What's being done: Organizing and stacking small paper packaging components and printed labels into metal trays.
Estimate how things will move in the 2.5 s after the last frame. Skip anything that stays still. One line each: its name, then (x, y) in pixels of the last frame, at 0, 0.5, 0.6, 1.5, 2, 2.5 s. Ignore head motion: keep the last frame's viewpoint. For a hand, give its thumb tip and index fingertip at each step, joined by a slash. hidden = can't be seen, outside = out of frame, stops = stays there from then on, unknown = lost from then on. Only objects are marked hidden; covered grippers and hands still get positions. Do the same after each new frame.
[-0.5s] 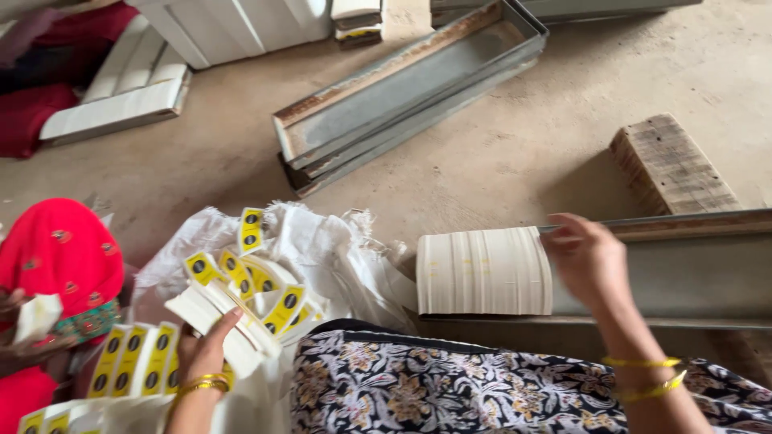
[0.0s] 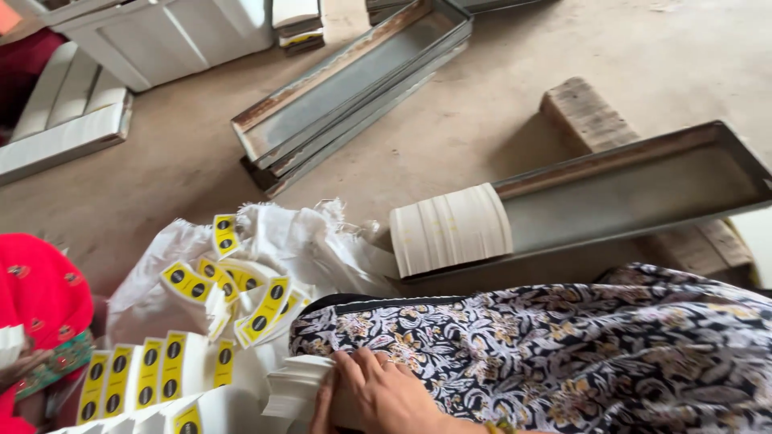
stack of white curved paper blanks: (311, 392) (331, 385) (317, 397) (332, 381) (362, 359) (347, 381)
left hand: (325, 409)/(336, 389) outside/(277, 402) outside/(260, 390) (343, 376)/(299, 337) (366, 369)/(320, 324) (353, 379)/(309, 326)
right hand: (362, 405)/(346, 348) (354, 415)/(322, 353) (362, 411)/(323, 349) (352, 389)/(327, 341) (390, 310)/(351, 297) (354, 397)/(336, 333)

